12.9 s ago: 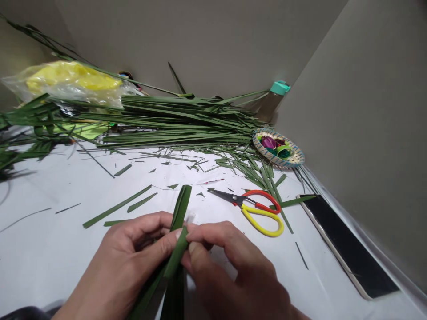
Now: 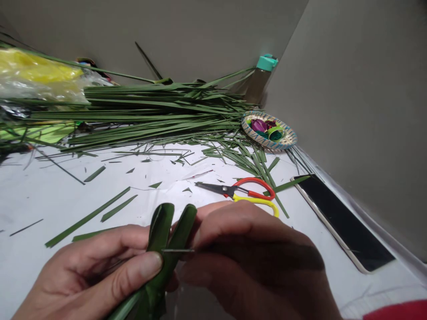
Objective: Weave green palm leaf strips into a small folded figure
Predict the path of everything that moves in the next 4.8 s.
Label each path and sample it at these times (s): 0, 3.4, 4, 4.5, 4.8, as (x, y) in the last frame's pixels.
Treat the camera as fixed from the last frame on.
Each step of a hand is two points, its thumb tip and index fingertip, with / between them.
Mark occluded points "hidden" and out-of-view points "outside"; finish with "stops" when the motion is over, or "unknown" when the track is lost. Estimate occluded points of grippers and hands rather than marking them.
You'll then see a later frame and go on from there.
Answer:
folded green palm leaf figure: hidden (144, 288) (128, 299) (135, 295) (149, 279)
wooden-handled awl: (223, 251) hidden (173, 312) (194, 279) (207, 259)

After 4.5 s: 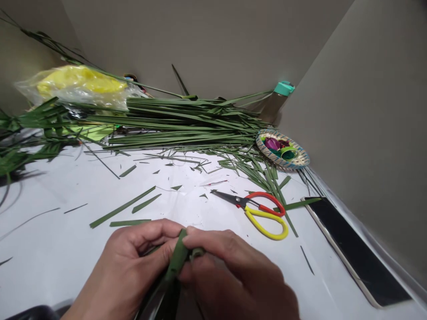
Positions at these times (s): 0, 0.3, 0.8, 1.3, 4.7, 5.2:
folded green palm leaf figure: (171, 274) (184, 262) (179, 265) (171, 269) (202, 255) (190, 266)
wooden-handled awl: (226, 264) (239, 249) hidden hidden (247, 254) hidden
left hand: (196, 235)/(193, 230) (198, 225)/(196, 223) (188, 245)/(187, 235) (187, 247)/(183, 242) unknown
right hand: (188, 253)/(176, 253) (203, 245)/(207, 244) (192, 260)/(187, 254) unknown

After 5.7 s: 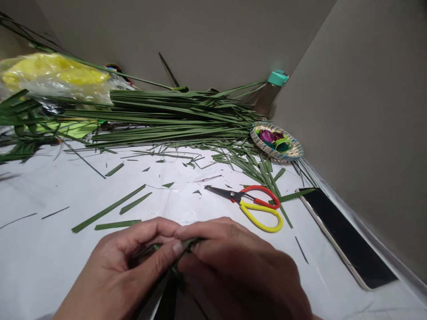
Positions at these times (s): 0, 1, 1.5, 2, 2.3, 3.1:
folded green palm leaf figure: (170, 277) (181, 255) (187, 242) (156, 245) hidden (126, 118)
wooden-handled awl: hidden hidden hidden (244, 175) (225, 169) hidden

